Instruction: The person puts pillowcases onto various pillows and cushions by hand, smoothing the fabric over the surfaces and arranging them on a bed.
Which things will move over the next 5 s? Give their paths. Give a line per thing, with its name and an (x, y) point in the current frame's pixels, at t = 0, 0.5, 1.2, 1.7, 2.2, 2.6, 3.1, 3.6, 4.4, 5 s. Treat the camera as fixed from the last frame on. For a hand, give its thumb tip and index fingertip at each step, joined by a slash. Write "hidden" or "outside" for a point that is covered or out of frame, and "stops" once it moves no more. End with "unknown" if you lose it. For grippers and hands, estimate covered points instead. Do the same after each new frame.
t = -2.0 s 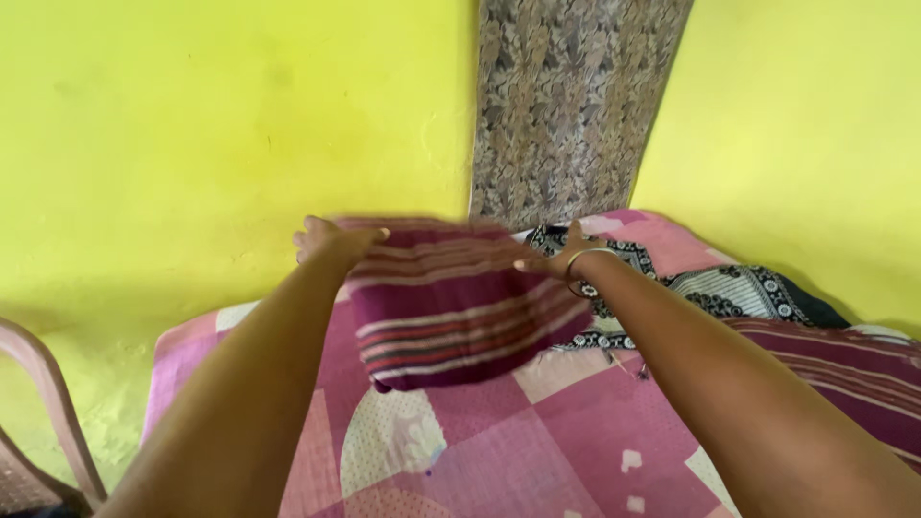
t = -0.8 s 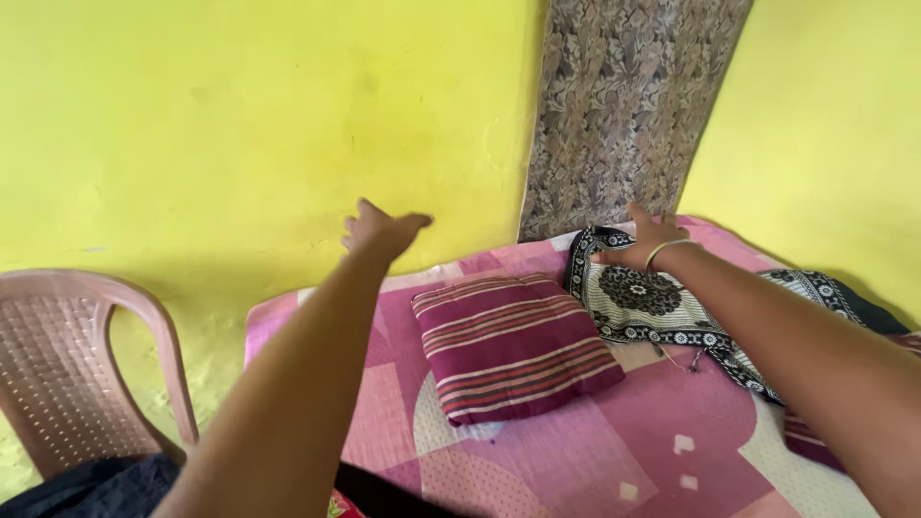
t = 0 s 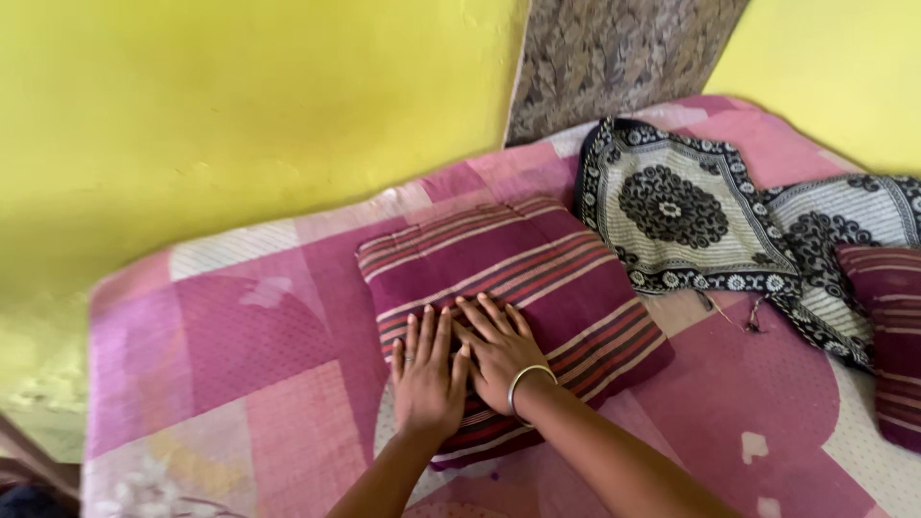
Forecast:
maroon striped cushion: (507, 322) (505, 312) (480, 310) (497, 337) (491, 334) (492, 337) (487, 334) (476, 340) (500, 355) (529, 362)
left hand: (461, 350)/(441, 310) (460, 331)/(434, 297) (470, 329)/(435, 294) (457, 339)/(416, 301) (456, 332)/(447, 287) (441, 320)/(413, 289) (439, 328)/(413, 294) (436, 318)/(411, 287) (576, 318)/(561, 280) (419, 327)/(383, 305)
right hand: (464, 354)/(454, 315) (658, 328)/(662, 305) (530, 274)/(542, 245) (589, 305)/(612, 272) (461, 304)/(450, 268) (546, 259)/(557, 242) (408, 294)/(401, 264) (534, 243)/(543, 234) (564, 299)/(576, 265) (565, 297)/(574, 269)

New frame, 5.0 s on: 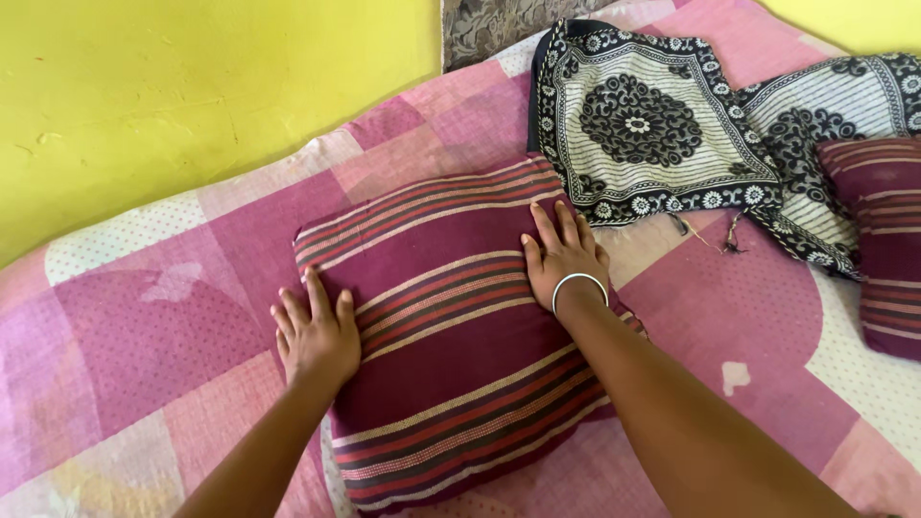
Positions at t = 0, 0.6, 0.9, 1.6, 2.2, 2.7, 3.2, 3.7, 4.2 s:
maroon striped cushion: (458, 328) (471, 336) (472, 332) (460, 318) (427, 97) (439, 274) (425, 276) (441, 274) (441, 265)
left hand: (349, 287)/(306, 265) (420, 352)/(378, 302) (393, 338)/(340, 298) (424, 329)/(375, 285) (319, 288)/(358, 250) (294, 285)/(321, 293) (359, 279)/(333, 242) (362, 292)/(341, 252) (365, 296)/(324, 253)
right hand: (527, 237)/(538, 203) (547, 246)/(565, 215) (532, 250)/(562, 215) (567, 272)/(592, 266) (428, 47)/outside (435, 393)/(396, 342) (343, 323)/(333, 274) (510, 250)/(528, 211) (363, 274)/(354, 239)

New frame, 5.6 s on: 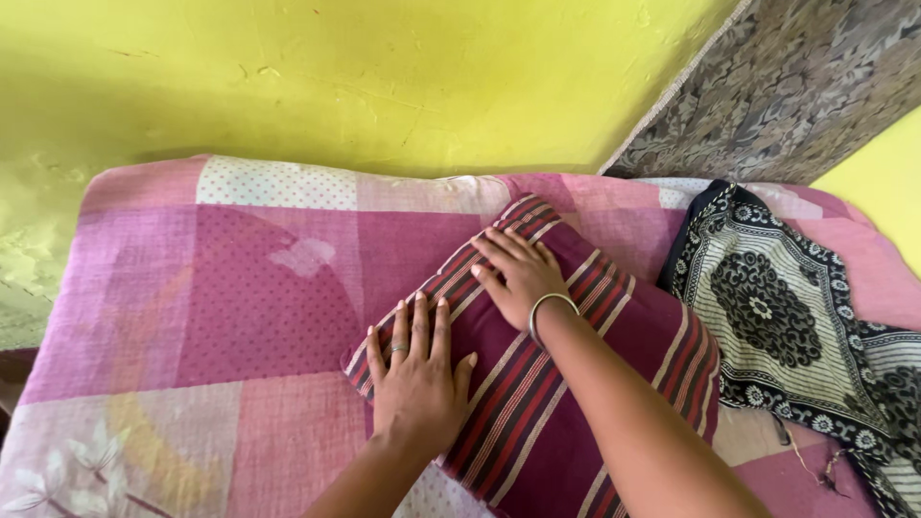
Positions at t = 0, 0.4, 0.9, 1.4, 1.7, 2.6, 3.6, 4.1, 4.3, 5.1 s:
maroon striped cushion: (554, 367) (554, 362) (546, 363) (556, 373) (562, 372) (565, 378) (543, 383) (548, 370) (547, 367) (564, 376)
left hand: (470, 354)/(435, 298) (471, 353)/(441, 297) (471, 353)/(442, 293) (510, 372)/(493, 308) (543, 405)/(542, 343) (552, 426)/(558, 367) (487, 364)/(459, 302) (482, 360)/(456, 301) (482, 360)/(456, 301) (482, 363)/(436, 308)
right hand: (475, 267)/(475, 237) (526, 228)/(544, 204) (642, 293)/(665, 282) (614, 363)/(661, 342) (583, 387)/(620, 355) (589, 403)/(618, 369) (517, 361)/(534, 319) (627, 324)/(652, 297) (683, 365)/(708, 353) (488, 249)/(490, 224)

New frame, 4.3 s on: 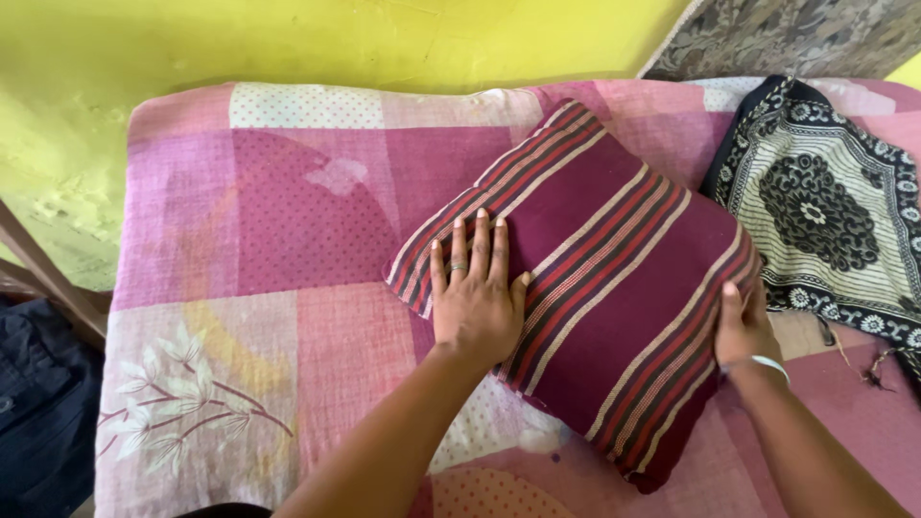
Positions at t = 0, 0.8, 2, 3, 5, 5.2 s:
maroon striped cushion: (587, 283) (604, 288) (587, 281) (604, 292) (518, 207) (520, 255)
left hand: (523, 272)/(496, 219) (523, 276)/(476, 227) (533, 269)/(488, 217) (487, 247)/(449, 194) (374, 162)/(414, 162) (347, 179)/(383, 170)
right hand: (729, 277)/(757, 267) (524, 171)/(526, 148) (703, 335)/(740, 341) (697, 386)/(732, 379) (628, 307)/(605, 265) (528, 366)/(469, 338)

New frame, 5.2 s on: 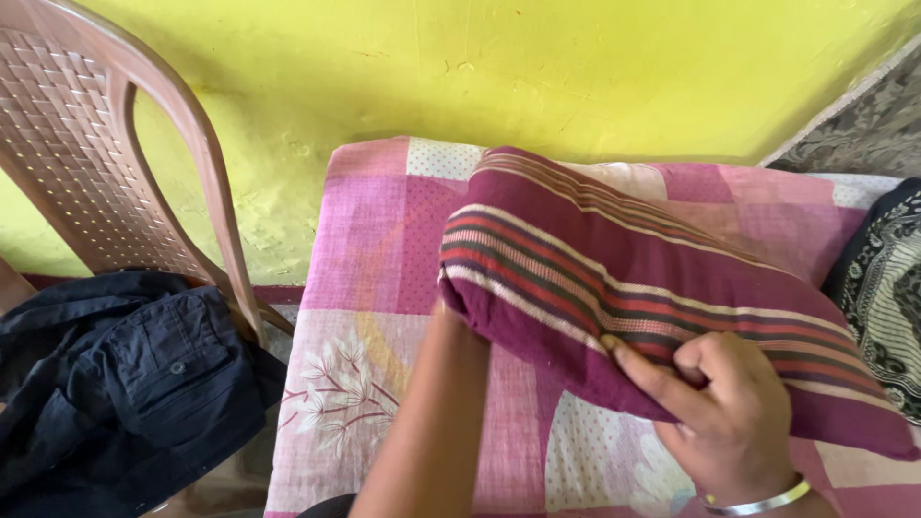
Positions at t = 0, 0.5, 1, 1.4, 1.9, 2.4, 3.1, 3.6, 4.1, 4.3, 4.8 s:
maroon striped cushion: (655, 295) (623, 313) (680, 292) (664, 290) (651, 279) (653, 278) (655, 280) (660, 284) (646, 277) (649, 276) (651, 283)
left hand: (494, 211)/(518, 207) (500, 196)/(523, 206) (594, 244)/(551, 205) (609, 308)/(595, 255) (607, 303)/(587, 251) (602, 287)/(585, 239) (589, 268)/(564, 226) (591, 271)/(567, 227) (590, 270)/(562, 228) (590, 266)/(563, 223) (595, 279)/(572, 229)
right hand: (664, 391)/(624, 356) (764, 367)/(762, 369) (765, 304)/(805, 276) (643, 308)/(652, 267) (710, 317)/(734, 283) (735, 350)/(756, 318) (605, 255)/(600, 219) (694, 223)/(711, 198) (589, 197)/(601, 167) (678, 201)/(696, 183) (564, 205)/(565, 177)

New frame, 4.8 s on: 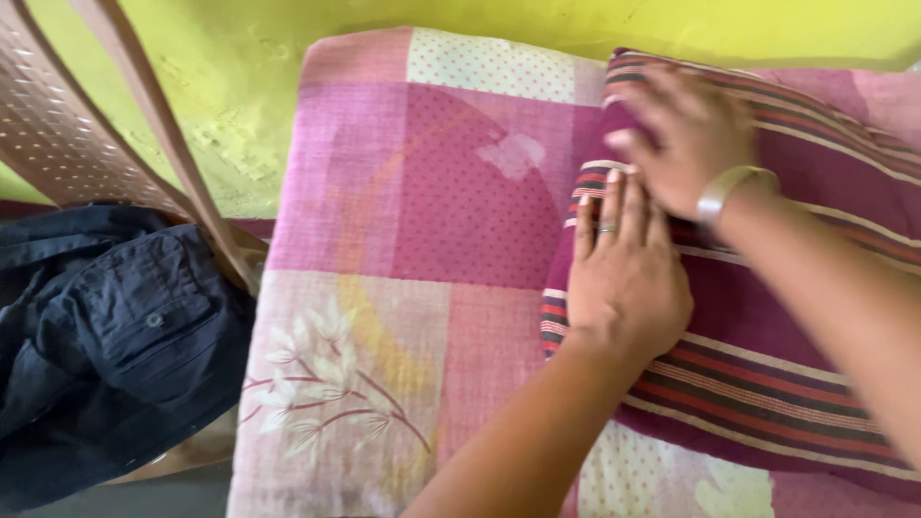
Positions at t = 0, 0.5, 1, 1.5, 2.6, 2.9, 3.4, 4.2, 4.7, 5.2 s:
maroon striped cushion: (748, 266) (745, 266) (772, 273) (756, 272) (764, 266) (884, 296) (773, 252) (732, 271) (736, 270) (741, 264)
left hand: (665, 256)/(639, 180) (662, 251)/(628, 181) (665, 258)/(633, 186) (670, 255)/(640, 180) (634, 229)/(595, 178) (653, 237)/(602, 191) (564, 194)/(607, 206) (558, 190)/(524, 187) (555, 192)/(531, 189) (561, 190)/(522, 190)
right hand: (628, 140)/(633, 95) (850, 150)/(869, 130) (652, 203)/(656, 152) (887, 233)/outside (920, 367)/(911, 367) outside (770, 396)/(769, 329) (819, 297)/(859, 239) (768, 198)/(801, 150) (736, 146)/(763, 105)

